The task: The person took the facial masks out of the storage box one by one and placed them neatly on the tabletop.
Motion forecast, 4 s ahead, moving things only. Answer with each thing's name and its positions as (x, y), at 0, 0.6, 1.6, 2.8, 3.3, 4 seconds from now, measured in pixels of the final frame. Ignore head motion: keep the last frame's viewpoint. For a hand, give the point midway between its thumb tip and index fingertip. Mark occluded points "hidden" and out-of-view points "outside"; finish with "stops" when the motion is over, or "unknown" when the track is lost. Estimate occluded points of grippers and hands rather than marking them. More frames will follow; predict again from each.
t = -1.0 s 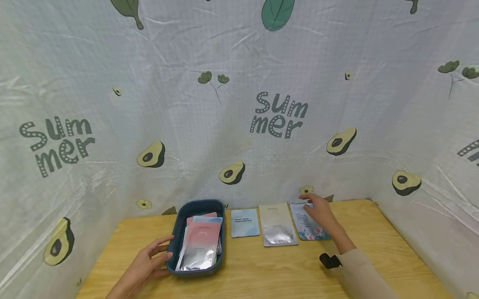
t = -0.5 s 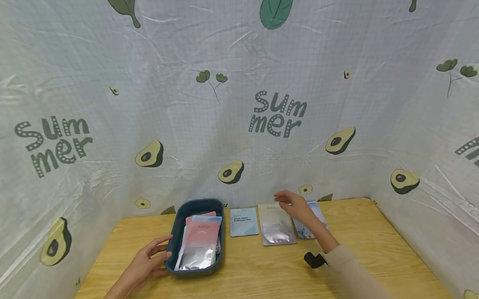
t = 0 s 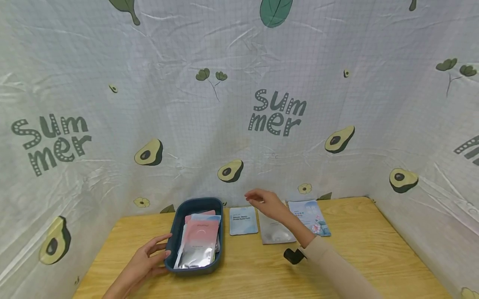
pink and silver mask packet: (198, 244) (198, 244) (198, 244) (197, 241) (197, 233) (194, 229)
right hand: (244, 199) (210, 206) (182, 214) (195, 223) (195, 215) (194, 210)

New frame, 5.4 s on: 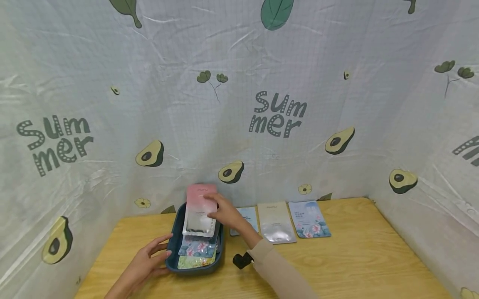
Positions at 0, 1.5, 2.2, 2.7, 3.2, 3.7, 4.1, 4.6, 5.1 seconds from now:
pink and silver mask packet: (201, 210) (248, 225) (245, 261) (244, 264) (243, 263) (243, 262) (243, 263) (240, 267) (240, 267)
right hand: (203, 205) (253, 218) (246, 252) (250, 265) (248, 263) (248, 263) (250, 263) (232, 222) (207, 215)

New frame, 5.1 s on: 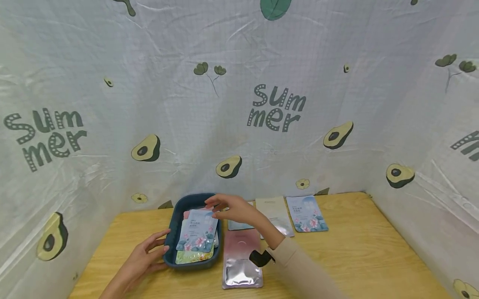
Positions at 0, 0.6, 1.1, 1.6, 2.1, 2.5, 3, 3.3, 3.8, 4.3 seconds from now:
blue floral mask packet: (198, 231) (198, 231) (197, 231) (195, 234) (195, 240) (192, 239) (193, 239) (193, 239) (193, 239) (195, 230)
right hand: (205, 211) (188, 201) (190, 210) (192, 220) (192, 223) (188, 218) (190, 223) (194, 228) (194, 234) (197, 221)

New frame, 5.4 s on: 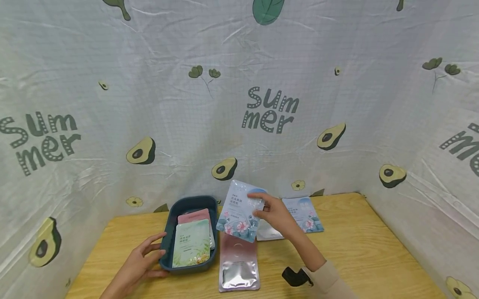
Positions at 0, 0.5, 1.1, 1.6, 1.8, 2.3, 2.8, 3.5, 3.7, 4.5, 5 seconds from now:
blue floral mask packet: (242, 211) (261, 223) (287, 254) (286, 265) (286, 267) (281, 266) (278, 266) stops
right hand: (247, 204) (266, 215) (289, 240) (286, 251) (284, 254) (278, 256) (277, 259) (206, 230) (188, 220) (184, 231) (188, 234)

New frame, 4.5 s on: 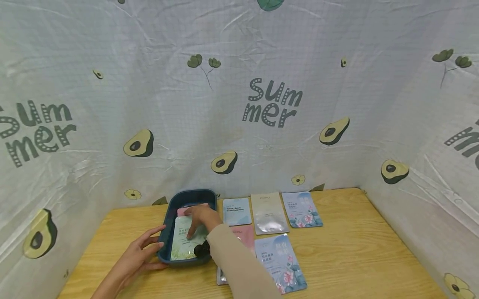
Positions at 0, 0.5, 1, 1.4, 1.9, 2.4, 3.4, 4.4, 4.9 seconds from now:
green floral mask packet: (189, 238) (189, 237) (188, 236) (189, 230) (188, 218) (184, 215) (221, 201) (252, 210) (258, 211)
right hand: (183, 226) (187, 229) (187, 227) (186, 219) (184, 211) (183, 207) (221, 192) (252, 200) (259, 201)

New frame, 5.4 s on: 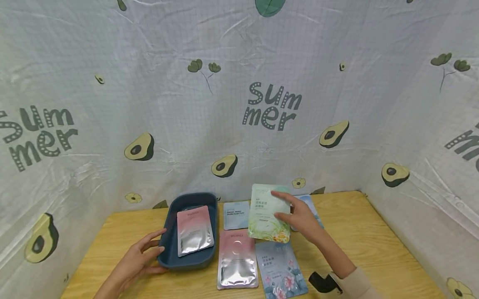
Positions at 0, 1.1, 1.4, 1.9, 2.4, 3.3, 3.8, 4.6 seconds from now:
green floral mask packet: (270, 213) (299, 244) (288, 260) (290, 260) (293, 262) (321, 260) (328, 258) hidden
right hand: (270, 203) (297, 232) (285, 246) (286, 246) (289, 248) (317, 248) (321, 247) unknown

